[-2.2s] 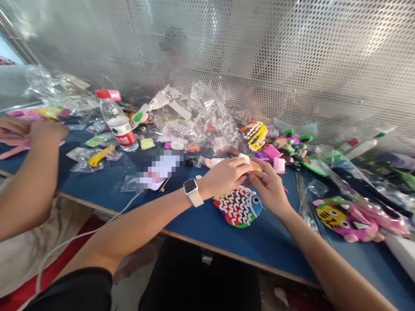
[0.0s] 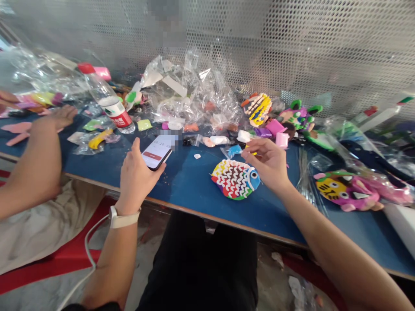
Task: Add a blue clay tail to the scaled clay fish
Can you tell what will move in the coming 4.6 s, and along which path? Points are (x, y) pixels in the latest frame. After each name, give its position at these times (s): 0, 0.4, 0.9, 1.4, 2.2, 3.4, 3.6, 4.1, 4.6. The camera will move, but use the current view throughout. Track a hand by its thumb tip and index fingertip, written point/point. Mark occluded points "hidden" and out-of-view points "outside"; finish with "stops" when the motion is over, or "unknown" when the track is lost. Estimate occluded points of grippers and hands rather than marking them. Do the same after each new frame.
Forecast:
left hand: (163, 164)/(138, 138) (232, 158)/(239, 151) (242, 149)/(246, 149) (243, 148)/(240, 146) (247, 153)/(248, 147) (248, 149)/(248, 147) (249, 151)/(248, 147) (247, 149)/(248, 147) (250, 147)/(250, 145)
right hand: (242, 153)/(247, 146) (241, 153)/(248, 144) (244, 150)/(252, 143) (240, 148)/(246, 141) (248, 150)/(253, 146) (250, 147)/(254, 145) (250, 147)/(254, 147) (246, 152)/(249, 150) (251, 148)/(256, 147)

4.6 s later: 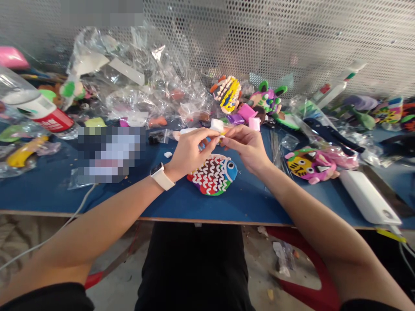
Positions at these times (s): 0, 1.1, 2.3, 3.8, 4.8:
tiny white clay strip: (221, 138) (220, 138) (235, 176) stops
left hand: (221, 139)/(222, 137) (223, 142)/(221, 145) (223, 140)/(219, 148) (220, 177)/(231, 180) (223, 177)/(227, 178)
right hand: (221, 140)/(228, 138) (221, 139)/(219, 136) (237, 177)/(234, 176) (238, 174)/(237, 176) (237, 173)/(237, 174)

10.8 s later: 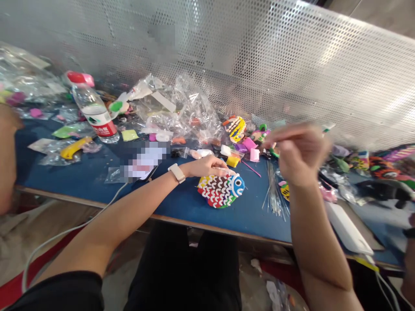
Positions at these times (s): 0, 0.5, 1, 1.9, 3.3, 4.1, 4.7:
colorful scaled clay fish: (220, 188) (224, 169) (227, 189) stops
small plastic bag of blue clay: (221, 162) (221, 162) (221, 162) (221, 162) (225, 150) (232, 152) (231, 153)
tiny white clay strip: (240, 191) (243, 166) (248, 194) stops
left hand: (228, 176)/(229, 175) (228, 155)/(225, 155) (228, 164)/(225, 164) (209, 161)/(210, 163) (228, 156)/(222, 161) stops
right hand: (259, 146)/(252, 145) (244, 161)/(243, 163) (252, 190)/(254, 191) (228, 167)/(222, 160) (228, 157)/(228, 157) (229, 157)/(231, 149) (227, 158)/(228, 152)

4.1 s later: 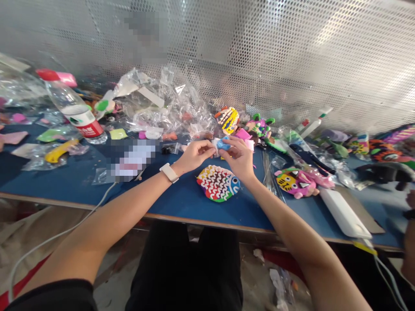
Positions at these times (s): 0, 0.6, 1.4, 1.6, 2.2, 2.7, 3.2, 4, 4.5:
left hand: (218, 150)/(215, 155) (220, 150)/(215, 156) (221, 156)/(214, 160) (220, 155)/(214, 159) (223, 154)/(216, 159) (219, 155)/(216, 158) (216, 157)/(212, 163) (215, 154)/(214, 156) (220, 158)/(220, 143)
right hand: (220, 150)/(221, 141) (218, 152)/(219, 145) (219, 152)/(220, 155) (219, 152)/(221, 156) (223, 157)/(224, 158) (217, 153)/(220, 158) (218, 156)/(223, 164) (225, 158)/(231, 162) (224, 152)/(232, 155)

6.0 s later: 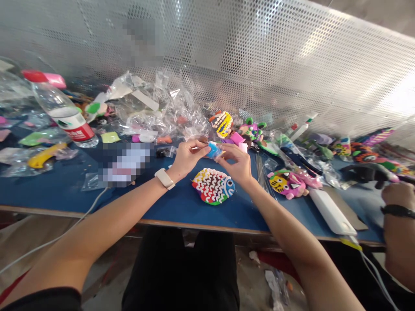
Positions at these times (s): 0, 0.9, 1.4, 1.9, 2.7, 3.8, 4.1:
small plastic bag of blue clay: (213, 150) (211, 146) (213, 149) (213, 152) (206, 144) (212, 150) (212, 151)
pinch of blue clay: hidden hidden hidden (227, 156) (241, 152) (233, 156) (231, 156)
left hand: (214, 148)/(208, 151) (210, 143)/(203, 144) (210, 146)/(203, 148) (215, 151)/(207, 154) (202, 142)/(194, 140) (212, 149)/(209, 145) (212, 150)/(209, 146)
right hand: (216, 157)/(216, 149) (226, 147)/(226, 146) (218, 152)/(216, 148) (214, 156)/(216, 151) (243, 137)/(238, 142) (221, 152)/(218, 150) (218, 154)/(216, 152)

